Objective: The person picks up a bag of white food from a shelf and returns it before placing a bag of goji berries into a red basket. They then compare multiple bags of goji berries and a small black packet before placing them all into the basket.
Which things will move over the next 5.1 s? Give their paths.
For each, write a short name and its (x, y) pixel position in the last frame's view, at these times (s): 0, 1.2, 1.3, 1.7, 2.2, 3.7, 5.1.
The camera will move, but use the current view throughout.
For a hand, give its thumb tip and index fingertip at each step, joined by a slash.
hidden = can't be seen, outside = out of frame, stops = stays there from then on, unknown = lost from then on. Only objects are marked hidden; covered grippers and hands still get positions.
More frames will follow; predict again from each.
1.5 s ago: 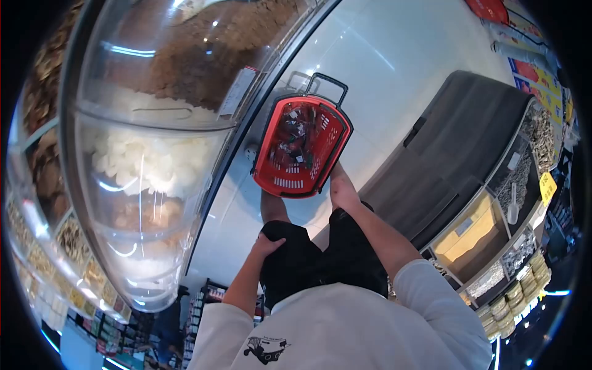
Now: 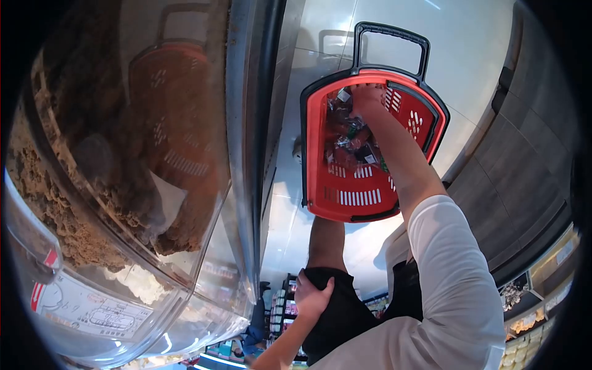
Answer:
small bag of goji berries: hidden hidden hidden (379, 119) (384, 185) hidden hidden
small bag of goji berries: hidden hidden hidden (379, 119) (384, 185) hidden outside
small bag of goji berries: hidden hidden hidden (379, 119) (384, 185) hidden outside
right hand: (353, 118)/(354, 84) (359, 107)/(361, 98) (362, 106)/(362, 96) (377, 117)/(377, 109) (385, 183)/(389, 168) unknown

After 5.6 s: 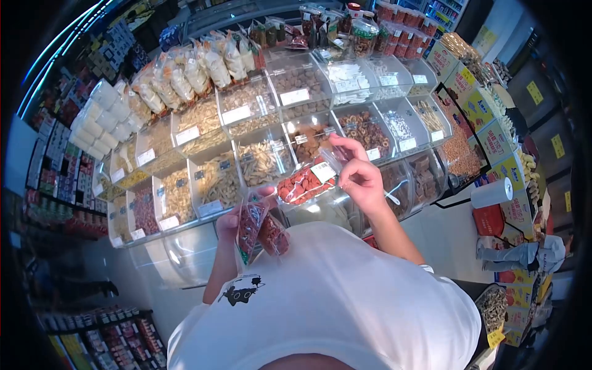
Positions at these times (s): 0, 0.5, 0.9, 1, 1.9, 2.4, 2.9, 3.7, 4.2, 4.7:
small bag of goji berries: (306, 180) (330, 155) (333, 151) (333, 154) (355, 160) (347, 158) stops
small bag of goji berries: (251, 227) (278, 219) (301, 226) (306, 225) (319, 228) (313, 225) (310, 221) stops
small bag of goji berries: (273, 235) (302, 225) (326, 225) (331, 227) (342, 226) (338, 223) stops
left hand: (231, 223)/(270, 188) (262, 213)/(291, 179) (290, 222)/(306, 185) (298, 223)/(313, 187) (315, 226)/(324, 194) (308, 221)/(319, 194) (303, 217)/(317, 191) (301, 216)/(316, 190) stops
right hand: (335, 185)/(341, 188) (342, 157)/(336, 143) (338, 172)/(327, 154) (336, 175)/(327, 157) (343, 197)/(337, 161) (338, 197)/(333, 160) (336, 195)/(331, 159) stops

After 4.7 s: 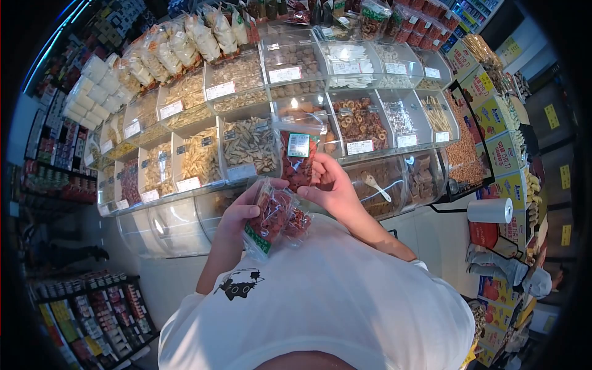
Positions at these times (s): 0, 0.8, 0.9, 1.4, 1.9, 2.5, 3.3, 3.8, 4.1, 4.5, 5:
small bag of goji berries: (297, 157) (297, 162) (296, 163) (291, 174) (264, 159) (268, 30) (263, 25) stops
small bag of goji berries: (267, 216) (269, 216) (270, 217) (270, 225) (245, 208) (224, 146) (232, 150) (231, 139) (244, 122) (265, 50) (283, 21)
small bag of goji berries: (296, 221) (295, 219) (296, 219) (295, 225) (264, 206) (227, 142) (230, 141) (226, 123) (221, 101) (222, 117) (214, 135)
left hand: (254, 212)/(282, 182) (256, 210)/(283, 171) (255, 212)/(280, 175) (257, 219)/(278, 184) (229, 201)/(252, 172) (211, 141)/(227, 133) (222, 146)/(234, 137) (220, 134)/(226, 124) (234, 117)/(227, 100) (222, 127)/(222, 113) (213, 147)/(214, 130)
right hand: (299, 193)/(301, 155) (295, 198)/(305, 161) (296, 198)/(305, 161) (295, 201)/(299, 169) (271, 184)/(273, 157) (264, 45)/(277, 34) (260, 39)/(271, 28) (241, 133)/(244, 120) (247, 127)/(256, 105) (270, 56)/(274, 42) (288, 19)/(290, 12)

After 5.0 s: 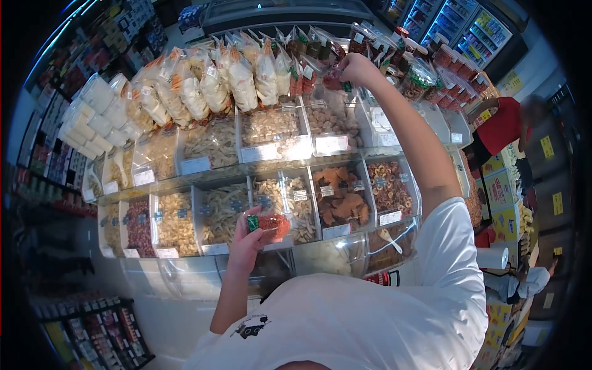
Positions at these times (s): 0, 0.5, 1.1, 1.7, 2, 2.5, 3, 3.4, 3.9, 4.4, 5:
small bag of goji berries: (336, 79) (323, 80) (322, 80) (322, 80) (322, 80) (322, 80) (322, 80) hidden hidden hidden hidden
small bag of goji berries: (269, 225) (262, 224) (258, 209) (366, 83) (343, 73) (337, 77) (335, 88) hidden hidden hidden hidden
left hand: (261, 231)/(258, 208) (255, 231)/(252, 209) (247, 229)/(245, 193) (297, 256)/(308, 224) (279, 251)/(284, 227) (275, 252)/(278, 230) (284, 298)/(291, 278) (306, 304)/(318, 287) (353, 344)/(359, 333) (256, 349)/(254, 347) (347, 320)/(345, 314)
right hand: (343, 78)/(342, 67) (321, 67)/(325, 63) (315, 201)/(319, 177) (360, 98)/(369, 84) (337, 85)/(345, 71) (329, 90)/(338, 79) (377, 214)/(379, 204) (344, 351)/(344, 349) (362, 346)/(363, 341) (363, 365)/(363, 364) (379, 322)/(378, 319)

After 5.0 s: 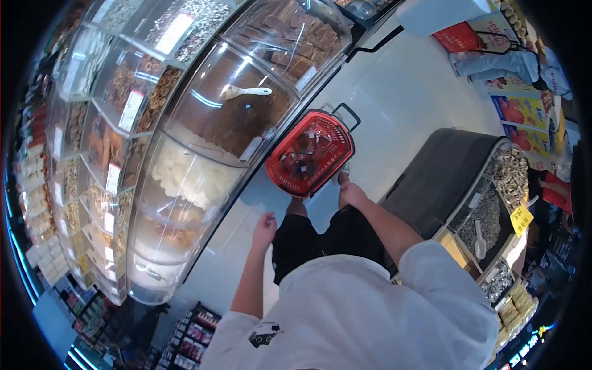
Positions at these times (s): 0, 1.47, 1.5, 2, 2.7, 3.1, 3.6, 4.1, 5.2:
green-labelled bag of goji berries: hidden (321, 137) (321, 137) (320, 145) (329, 188) (365, 211) (352, 253) (286, 312) (69, 289)
pair of clear bags of dark red berries: hidden (312, 138) (312, 138) (314, 143) (313, 180) (334, 202) (303, 265) (209, 294) (105, 315)
left hand: (275, 222)/(272, 214) (295, 217)/(276, 208) (295, 217)/(276, 208) (298, 221)/(279, 213) (317, 213)/(309, 203) (322, 231)/(327, 195) (295, 280)/(282, 240) (178, 303)/(184, 262) (97, 315)/(93, 303)
right hand: (343, 193)/(342, 187) (306, 144)/(326, 141) (306, 144)/(326, 141) (313, 149)/(324, 146) (320, 188)/(315, 174) (357, 222)/(333, 181) (347, 294)/(297, 242) (271, 326)/(235, 277) (57, 283)/(58, 274)

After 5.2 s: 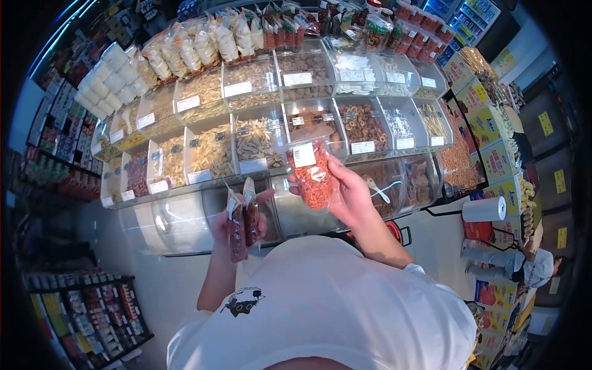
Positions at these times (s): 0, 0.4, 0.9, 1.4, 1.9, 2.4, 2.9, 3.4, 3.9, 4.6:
green-labelled bag of goji berries: (311, 174) (322, 133) (297, 130) (305, 137) (320, 133) (320, 134) (313, 134) (314, 130) (309, 127) (300, 124)
pair of clear bags of dark red berries: (242, 222) (289, 177) (267, 171) (270, 175) (275, 177) (277, 174) (270, 168) (258, 157) (252, 152) (261, 158)
left hand: (220, 210)/(244, 199) (269, 164)/(295, 151) (256, 158)/(277, 149) (249, 158)/(275, 150) (254, 164)/(280, 154) (256, 161)/(281, 150) (251, 153)/(276, 148) (243, 142)/(266, 134) (240, 140)/(259, 134) (249, 144)/(265, 141)
right hand: (332, 161)/(305, 150) (340, 129)/(321, 121) (300, 132)/(297, 115) (301, 161)/(316, 124) (314, 159)/(335, 122) (313, 161)/(332, 120) (306, 154)/(324, 119) (323, 139)/(303, 123) (321, 137)/(306, 123) (311, 136)/(297, 117)

